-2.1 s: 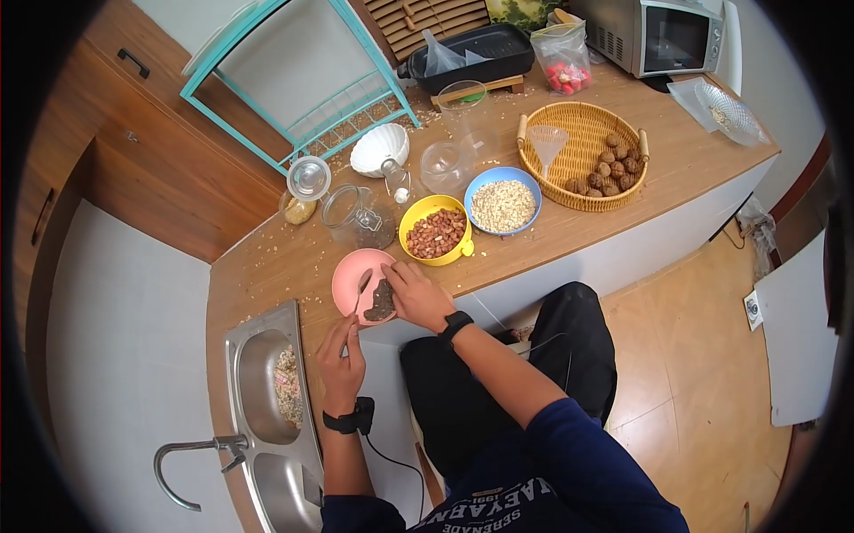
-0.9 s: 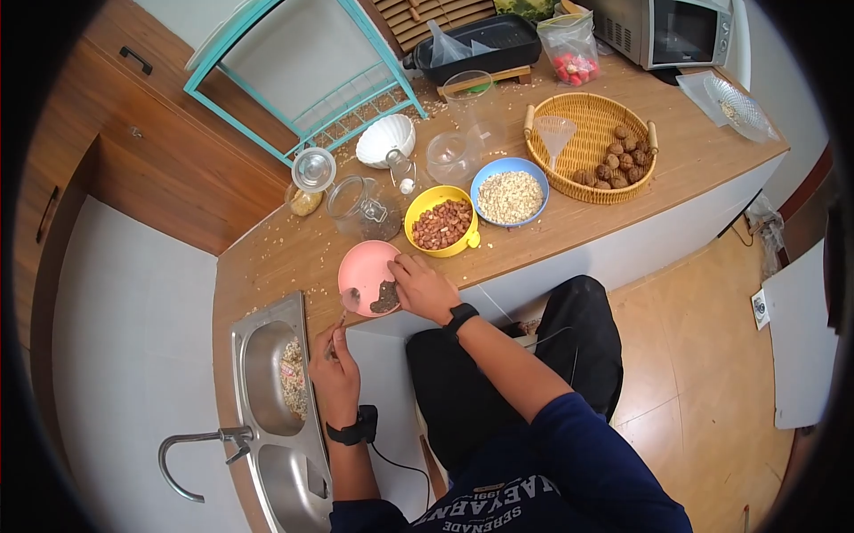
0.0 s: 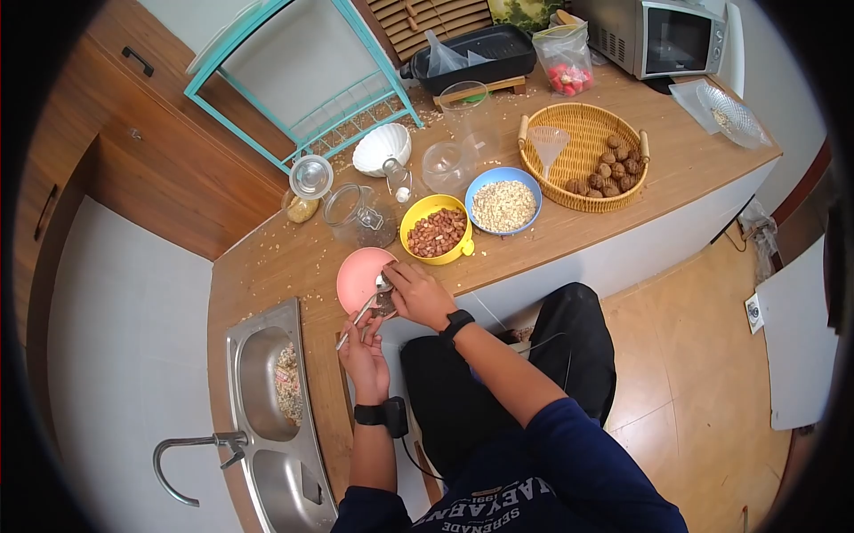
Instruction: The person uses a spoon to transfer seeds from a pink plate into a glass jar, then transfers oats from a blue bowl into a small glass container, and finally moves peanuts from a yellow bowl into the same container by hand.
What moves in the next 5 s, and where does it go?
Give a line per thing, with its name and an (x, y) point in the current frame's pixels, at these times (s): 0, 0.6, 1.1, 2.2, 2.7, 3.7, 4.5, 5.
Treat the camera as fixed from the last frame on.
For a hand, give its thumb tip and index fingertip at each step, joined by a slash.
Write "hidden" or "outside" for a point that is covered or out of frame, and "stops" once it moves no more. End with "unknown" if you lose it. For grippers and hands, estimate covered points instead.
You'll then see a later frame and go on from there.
metal spoon: (366, 306) (336, 297) (312, 222) (347, 296) (352, 298) (363, 310) (367, 314) (357, 296)
left hand: (346, 322)/(356, 312) (312, 316)/(321, 307) (301, 235)/(305, 227) (335, 317)/(345, 305) (346, 321)/(352, 309) (350, 332)/(357, 321) (366, 332)/(367, 320) (348, 324)/(351, 313)
right hand: (395, 293)/(387, 268) (396, 290)/(388, 271) (394, 291)/(388, 269) (400, 284)/(387, 247) (402, 281)/(387, 249) (404, 282)/(387, 257) stops

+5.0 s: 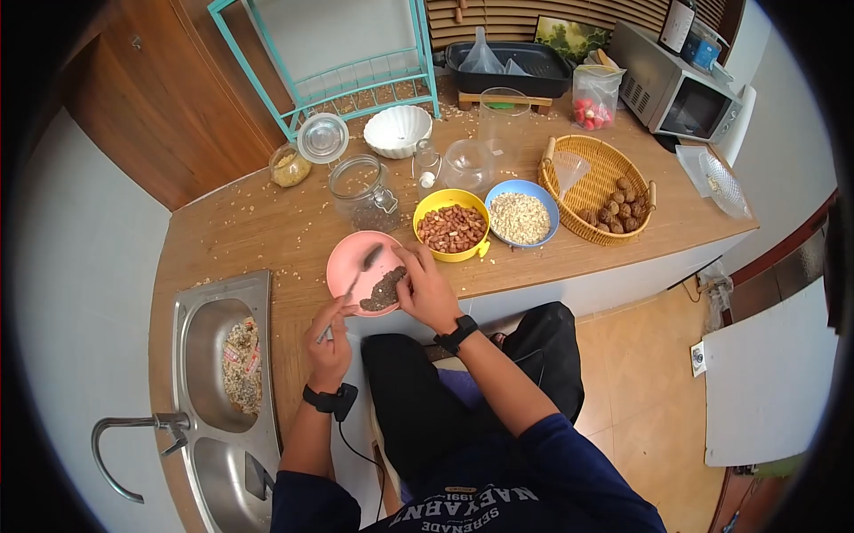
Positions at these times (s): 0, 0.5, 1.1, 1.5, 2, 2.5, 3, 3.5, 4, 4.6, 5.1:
metal spoon: (354, 282) (350, 294) (335, 299) (338, 312) (357, 305) (360, 282) (331, 247) (333, 197) (337, 271) (356, 284) (367, 298)
left hand: (339, 313)/(344, 300) (335, 318)/(340, 305) (323, 323)/(328, 314) (316, 323)/(324, 323) (331, 309)/(343, 305) (332, 303)/(346, 292) (290, 266)/(305, 259) (322, 217)/(318, 204) (327, 293)/(328, 278) (342, 321)/(344, 301) (360, 324)/(360, 307)
right hand: (405, 280)/(397, 247) (408, 277)/(400, 246) (403, 280)/(398, 245) (404, 277)/(400, 245) (406, 278)/(402, 248) (406, 277)/(402, 248) (402, 278)/(400, 268) (401, 278)/(401, 263) (404, 278)/(402, 242) stops

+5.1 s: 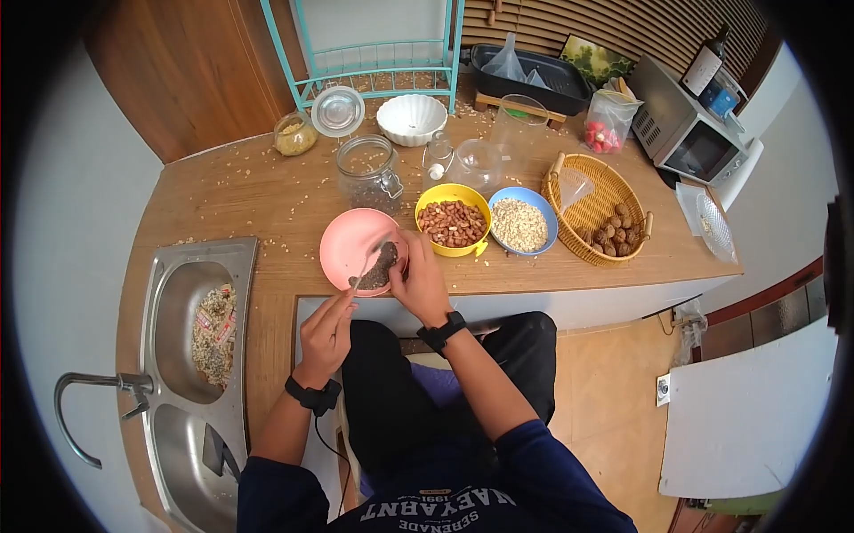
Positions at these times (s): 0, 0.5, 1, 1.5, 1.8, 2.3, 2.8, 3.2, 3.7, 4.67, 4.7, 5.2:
metal spoon: (359, 281) (365, 279) (365, 282) (364, 284) (364, 286) (364, 286) (356, 277) (357, 286) (346, 279) (344, 269) (339, 270) (322, 283)
left hand: (348, 307)/(351, 289) (349, 307)/(356, 289) (347, 309)/(355, 296) (345, 311)/(353, 298) (343, 311)/(351, 297) (340, 311)/(348, 298) (335, 307)/(342, 295) (337, 312)/(345, 303) (328, 309)/(334, 301) (334, 268)/(335, 268) (330, 269)/(330, 268) (305, 271)/(312, 277)
right hand: (401, 263)/(400, 230) (400, 265)/(401, 230) (400, 265)/(401, 229) (399, 266)/(399, 231) (400, 265)/(399, 230) (398, 267)/(398, 232) (398, 267)/(399, 235) (395, 268)/(396, 248) (394, 267)/(397, 257) stops

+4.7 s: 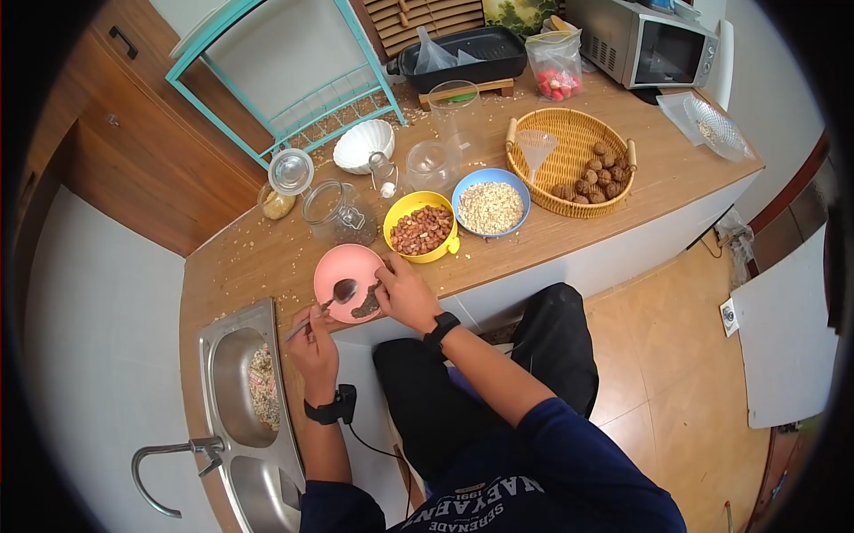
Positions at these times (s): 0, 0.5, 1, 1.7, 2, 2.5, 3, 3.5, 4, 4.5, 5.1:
metal spoon: (324, 306) (323, 320) (347, 308) (298, 267) (289, 212) (315, 298) (343, 300) (349, 293) (358, 312) (357, 314) (355, 319)
left hand: (314, 309)/(318, 307) (305, 315)/(315, 318) (332, 310)/(345, 309) (273, 284)/(284, 280) (276, 218)/(282, 217) (301, 305)/(308, 299) (336, 315)/(338, 307) (345, 313)/(346, 303) (348, 329)/(351, 320) (350, 333)/(352, 323) (345, 338)/(348, 329)
right hand: (380, 288)/(379, 276) (381, 289)/(381, 278) (380, 287)/(375, 269) (380, 286)/(375, 262) (380, 286)/(378, 274) (378, 287)/(380, 278) (380, 284)/(377, 253) stops

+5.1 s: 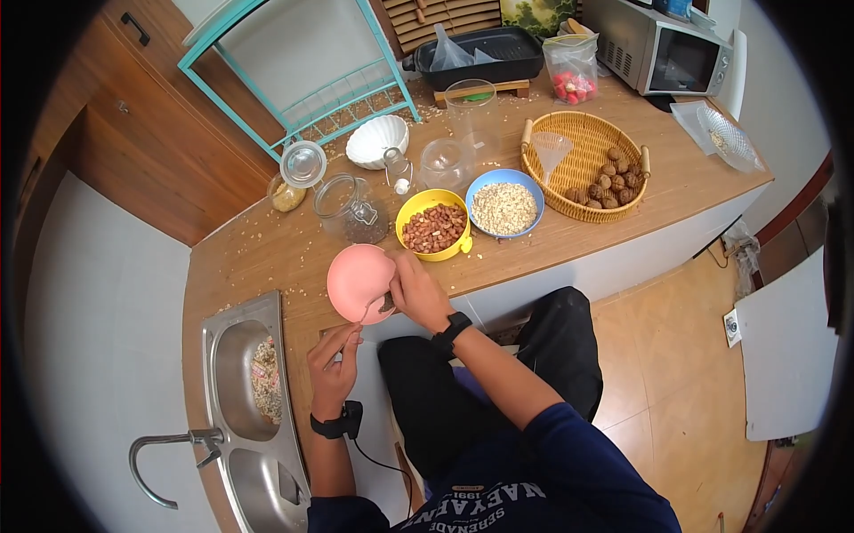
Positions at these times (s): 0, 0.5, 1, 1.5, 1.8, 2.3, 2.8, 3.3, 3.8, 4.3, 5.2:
metal spoon: (364, 316) (334, 324) (349, 322) (352, 293) (344, 298) (306, 213) (308, 296) (367, 311) stops
left hand: (353, 335)/(357, 325) (328, 334)/(332, 329) (333, 321)/(344, 320) (334, 308)/(344, 298) (325, 308)/(334, 301) (297, 222)/(300, 214) (294, 304)/(300, 295) (364, 325)/(367, 311) stops

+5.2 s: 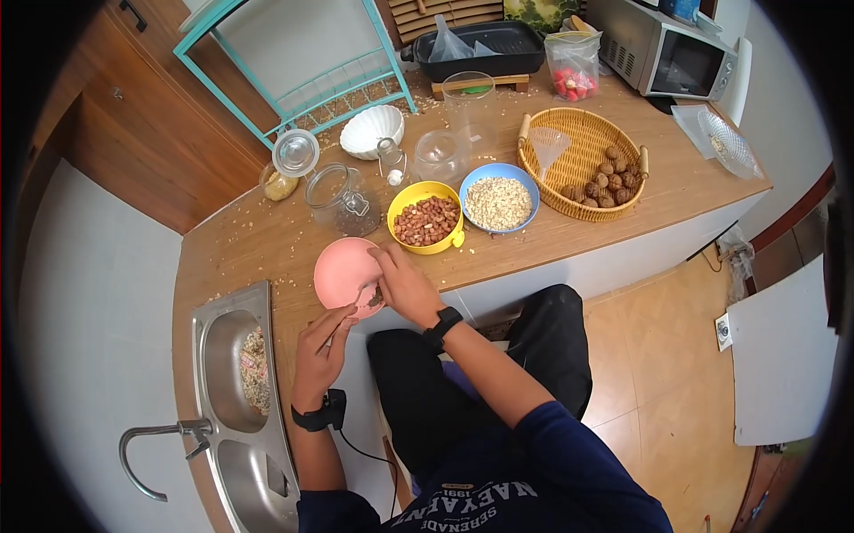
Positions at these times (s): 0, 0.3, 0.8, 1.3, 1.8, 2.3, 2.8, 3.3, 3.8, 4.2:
metal spoon: (352, 306) (344, 297) (337, 308) (335, 319) (351, 295) (330, 286) (294, 217) (297, 272) (293, 328) (309, 321)
left hand: (347, 321)/(353, 306) (338, 316)/(342, 301) (327, 321)/(335, 309) (318, 319)/(332, 317) (330, 309)/(343, 298) (308, 294)/(323, 286) (285, 216)/(294, 209) (277, 286)/(285, 273) (258, 318)/(274, 324) (285, 286)/(297, 306)

